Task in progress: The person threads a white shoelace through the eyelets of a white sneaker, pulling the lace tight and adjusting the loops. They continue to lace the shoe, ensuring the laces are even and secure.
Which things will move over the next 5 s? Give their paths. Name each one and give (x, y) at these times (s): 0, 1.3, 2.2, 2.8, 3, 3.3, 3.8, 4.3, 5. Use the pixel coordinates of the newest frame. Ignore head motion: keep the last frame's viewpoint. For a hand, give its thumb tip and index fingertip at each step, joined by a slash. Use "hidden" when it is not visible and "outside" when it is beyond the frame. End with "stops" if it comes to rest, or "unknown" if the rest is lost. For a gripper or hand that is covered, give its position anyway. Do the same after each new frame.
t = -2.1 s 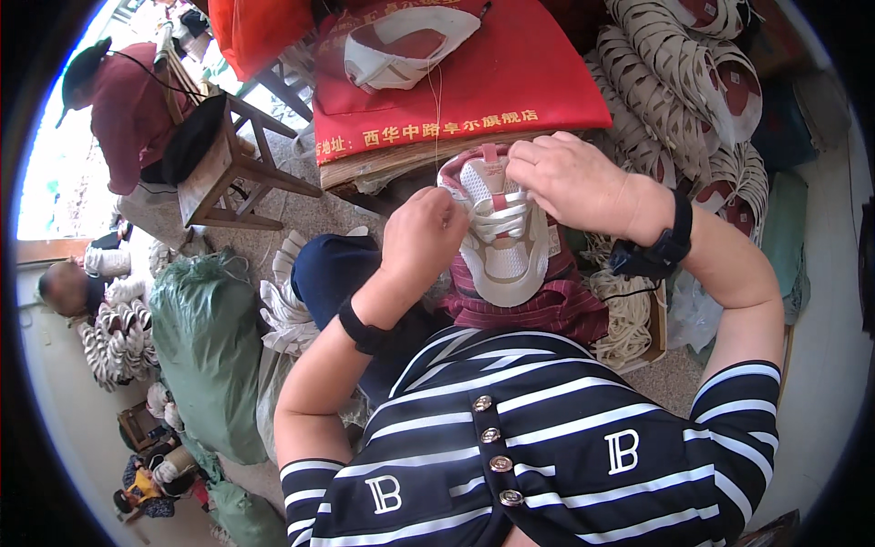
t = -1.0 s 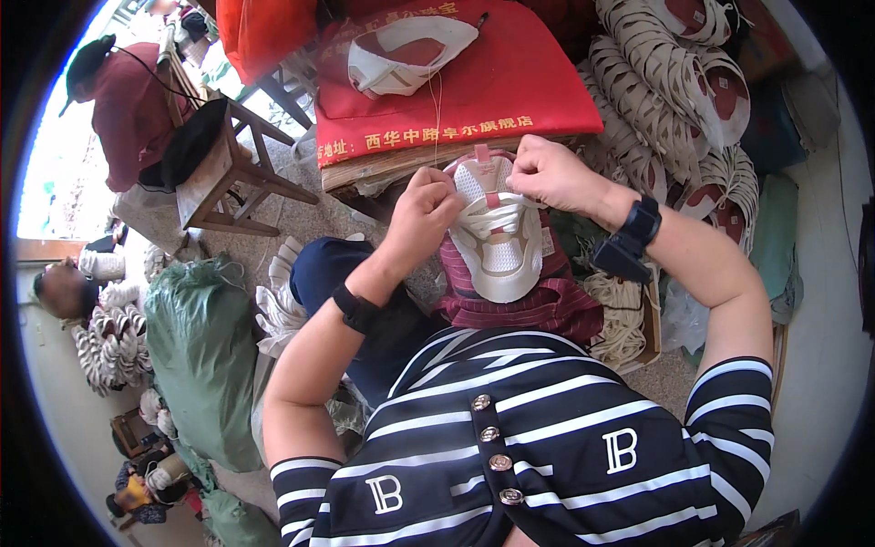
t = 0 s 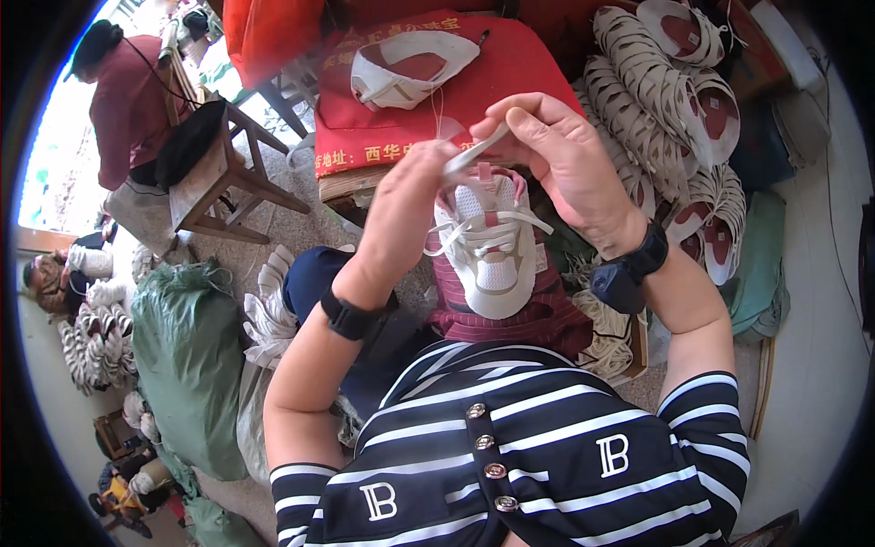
white shoelace: (481, 212) (470, 219) (484, 231) (485, 232) (481, 233) (483, 233) (486, 237) (483, 237) (489, 230)
left hand: (440, 157)/(470, 165) (338, 183)/(357, 187) (414, 218)/(419, 228) (432, 222)/(437, 235) (436, 221)/(441, 240) (440, 215)/(440, 239) (452, 213)/(441, 222) (455, 213)/(444, 228) (439, 222)/(447, 203)
right hand: (510, 125)/(490, 122) (501, 193)/(490, 207) (546, 191)/(541, 187) (533, 199)/(528, 194) (531, 202)/(527, 196) (529, 198)/(524, 188) (522, 203)/(512, 186) (517, 203)/(509, 194) (520, 197)/(524, 200)

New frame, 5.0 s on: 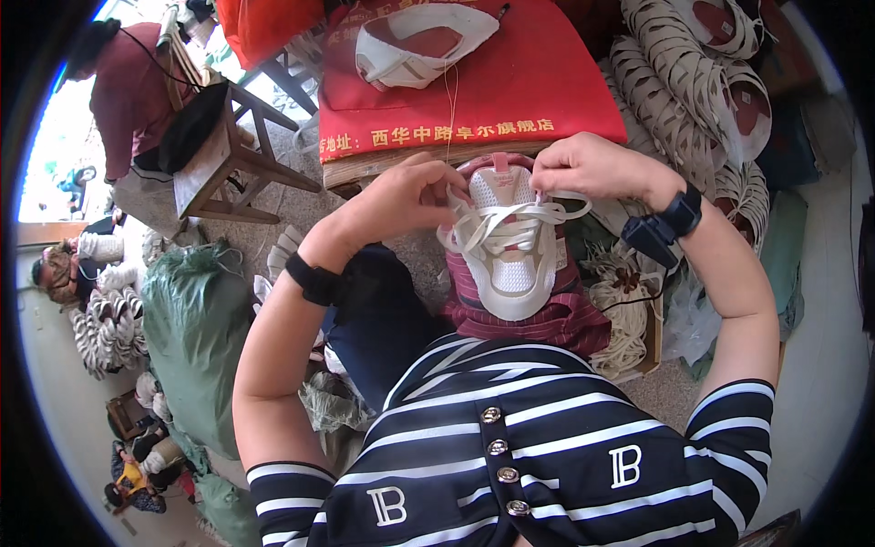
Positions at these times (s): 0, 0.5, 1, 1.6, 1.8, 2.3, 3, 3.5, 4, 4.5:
white and pink sneaker upper: (506, 238) (516, 236) (518, 222) (514, 229) (502, 234) (496, 238) (501, 241) (501, 241) (501, 241) hidden
white and pink sneaker upper: (424, 45) (424, 45) (424, 45) (424, 45) (424, 45) (424, 45) (424, 45) (320, 45) (418, 233) (508, 227)
left hand: (452, 212)/(461, 192) (479, 187)/(476, 181) (480, 203)/(474, 206) (443, 202)/(441, 229) (438, 212)/(438, 236) (427, 201)/(454, 197) (381, 118)/(362, 87) (342, 134)/(341, 105) (348, 163)/(362, 128) (478, 167)/(450, 130)
right hand: (540, 188)/(545, 190) (531, 177)/(542, 183) (509, 172)/(516, 171) outside outside (636, 545)/outside (567, 123)/(551, 127) (522, 141)/(520, 77) (482, 263)/(445, 218) (564, 165)/(546, 155)

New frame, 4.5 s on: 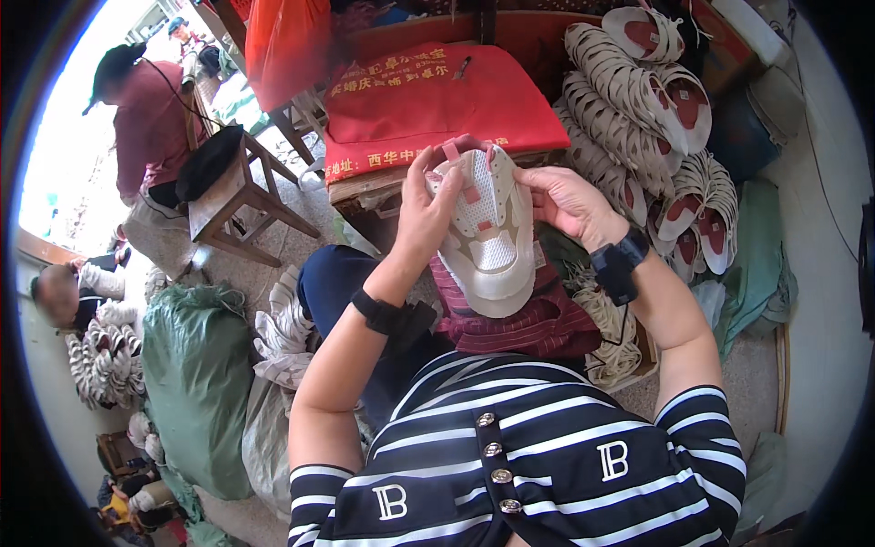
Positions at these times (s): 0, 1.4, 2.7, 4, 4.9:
white and pink sneaker upper: (485, 230) (469, 235) (482, 209) (482, 230) (483, 231)
left hand: (454, 170)/(433, 151) (439, 180)/(432, 170) (510, 238)/(512, 250) (495, 263)/(490, 229) (498, 264)/(488, 233)
right hand: (522, 166)/(510, 166) (604, 309)/(607, 310) (531, 214)/(505, 204) (509, 233)/(512, 226) (500, 232)/(504, 227)

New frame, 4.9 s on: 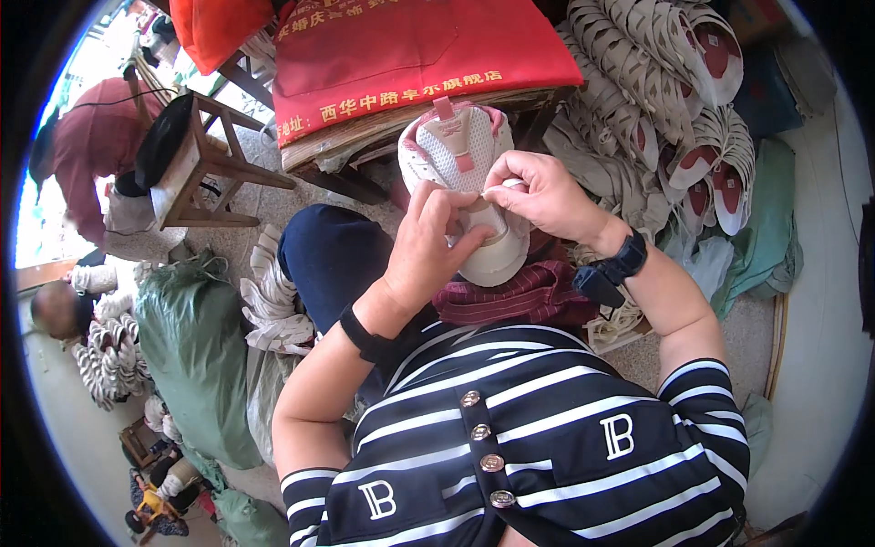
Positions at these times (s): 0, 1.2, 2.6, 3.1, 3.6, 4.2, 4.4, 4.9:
white shoelace: (487, 193) (486, 195) (455, 199) (468, 195) (463, 195) (468, 193) (468, 194) (487, 192)
left hand: (487, 233)/(473, 198) (485, 231)/(466, 193) (197, 316)/(198, 306) (201, 309)/(201, 310) (256, 211)/(257, 196) (446, 206)/(444, 219) (442, 202)/(431, 215) (449, 208)/(441, 197)
right hand: (489, 195)/(493, 188) (489, 195)/(496, 186) (593, 187)/(598, 189) (703, 206)/(702, 194) (604, 160)/(597, 144) (508, 181)/(511, 196) (505, 179)/(508, 196) (505, 189)/(514, 206)

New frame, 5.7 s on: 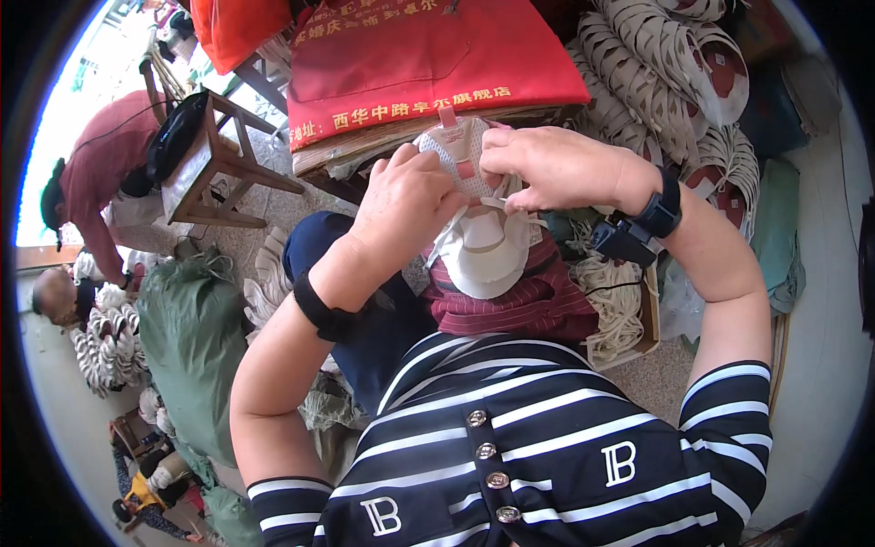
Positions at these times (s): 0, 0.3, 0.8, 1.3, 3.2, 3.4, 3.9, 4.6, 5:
white shoelace: (485, 202) (488, 203) (498, 206) (454, 207) (422, 87) (420, 91) (437, 93) (382, 107) (400, 164)
left hand: (455, 207)/(448, 199) (462, 181)/(458, 186) (490, 191)/(491, 176) (457, 170)/(461, 154) (348, 36)/(424, 38) (354, 41)/(423, 44) (153, 4)/outside (175, 64)/(218, 19) (191, 143)/(208, 126)
right hand: (515, 208)/(503, 177) (520, 206)/(503, 180) (508, 206)/(512, 186) (486, 186)/(501, 176) (471, 216)/(474, 200) (467, 217)/(474, 200) (472, 229)/(467, 218) (453, 111)/(436, 132) (530, 154)/(529, 169)

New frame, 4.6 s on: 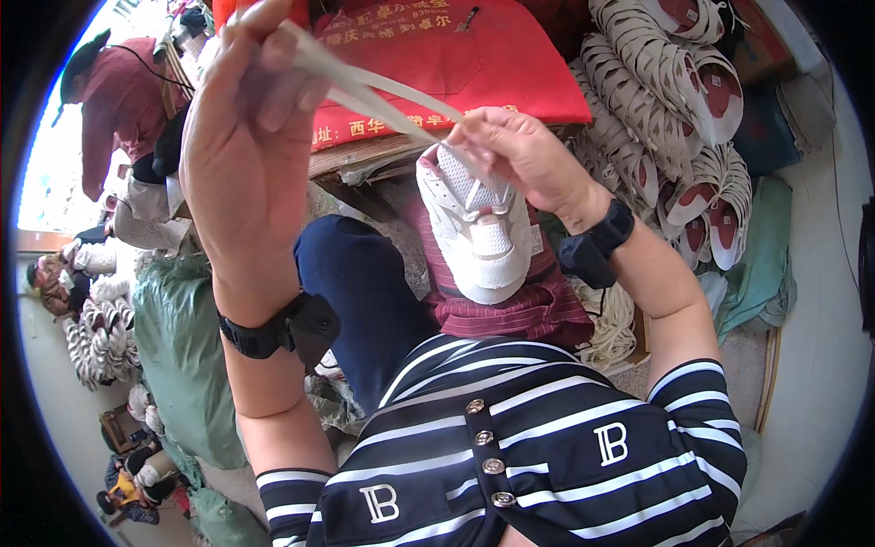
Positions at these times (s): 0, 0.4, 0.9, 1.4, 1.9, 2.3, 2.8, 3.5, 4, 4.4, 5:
white shoelace: (410, 116) (416, 171) (473, 203) (471, 206) (463, 214) (466, 224) (461, 208) (481, 208) (480, 208) (483, 206) (496, 204)
left hand: (225, 50)/(272, 13) (212, 136)/(230, 120) (181, 202)/(186, 198) (197, 195)/(210, 187) (431, 222)/(421, 207) (443, 225)/(432, 218) (394, 189)/(406, 205) (191, 261)/(197, 254) (430, 206)/(443, 215) (449, 214)/(457, 236) (463, 213)/(448, 217)
right hand: (469, 125)/(452, 143) (536, 169)/(535, 183) (662, 114)/(656, 117) (635, 150)/(618, 146) (511, 209)/(506, 201) (508, 232)/(502, 215) (518, 215)/(522, 201) (715, 167)/(709, 163) (519, 199)/(518, 209) (523, 191)/(521, 208) (521, 199)/(529, 219)

